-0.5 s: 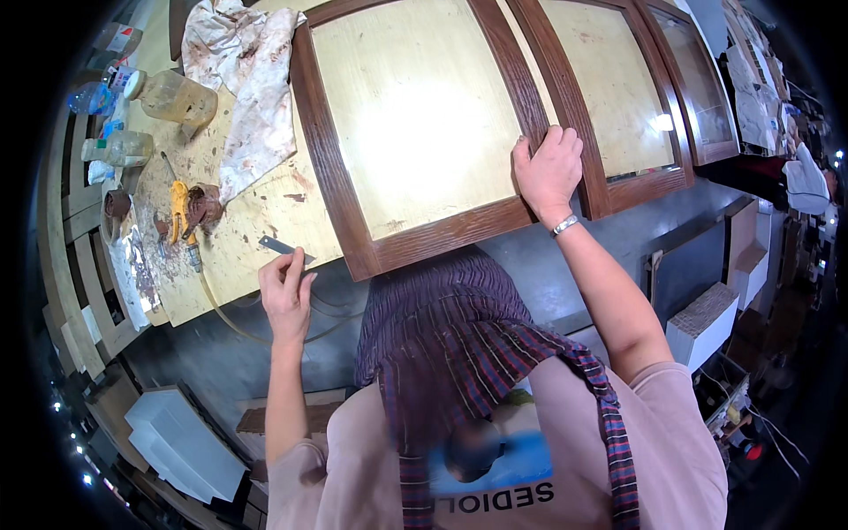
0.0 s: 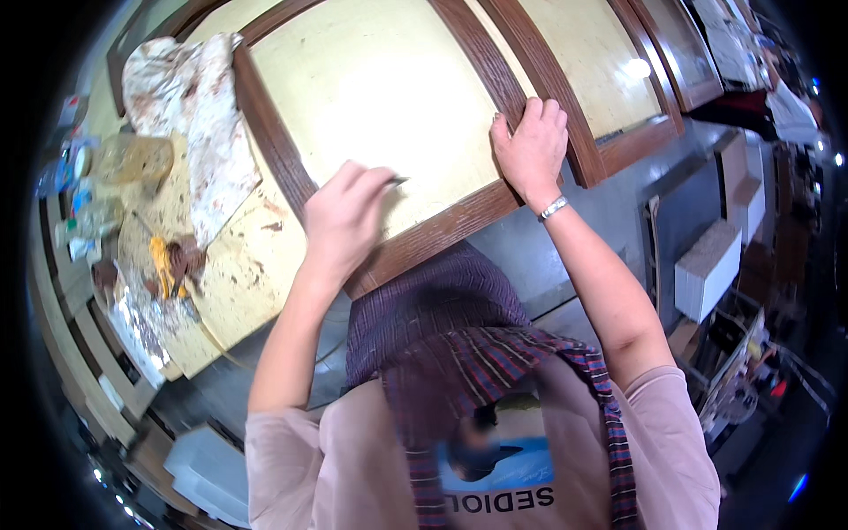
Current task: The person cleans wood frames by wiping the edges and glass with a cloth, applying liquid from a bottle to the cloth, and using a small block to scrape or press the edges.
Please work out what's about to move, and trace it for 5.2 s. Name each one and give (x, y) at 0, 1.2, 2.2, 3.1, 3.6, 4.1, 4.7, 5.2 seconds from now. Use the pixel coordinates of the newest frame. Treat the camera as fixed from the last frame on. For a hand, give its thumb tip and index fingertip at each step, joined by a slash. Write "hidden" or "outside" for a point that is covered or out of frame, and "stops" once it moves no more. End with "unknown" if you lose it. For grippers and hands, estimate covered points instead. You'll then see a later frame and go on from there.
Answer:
small flat metal scraper blade: (395, 182) hidden hidden (403, 219) hidden hidden (367, 257) (367, 250)
left hand: (378, 193)/(385, 183) (434, 196)/(445, 199) (443, 189)/(448, 191) (392, 215)/(399, 217) (350, 233)/(355, 236) (355, 232)/(363, 240) (351, 237)/(359, 242) (353, 230)/(362, 232)

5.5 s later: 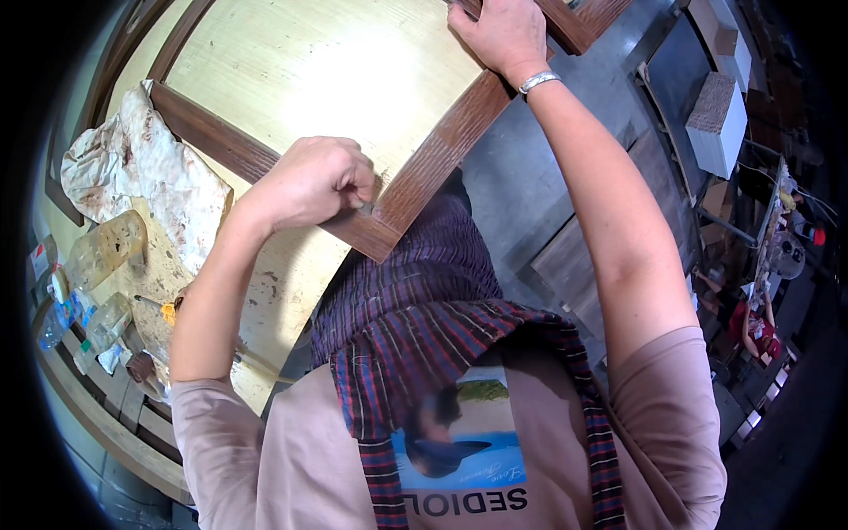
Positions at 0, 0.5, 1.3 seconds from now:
small flat metal scraper blade: (371, 207) (303, 220) (215, 243)
brown wooden frame with glass pane: (327, 77) (327, 73) (321, 50)
left hand: (349, 200)/(355, 195) (290, 249)/(288, 243) (384, 213)/(371, 213)
right hand: (462, 5)/outside (460, 6)/outside (517, 68)/(505, 75)

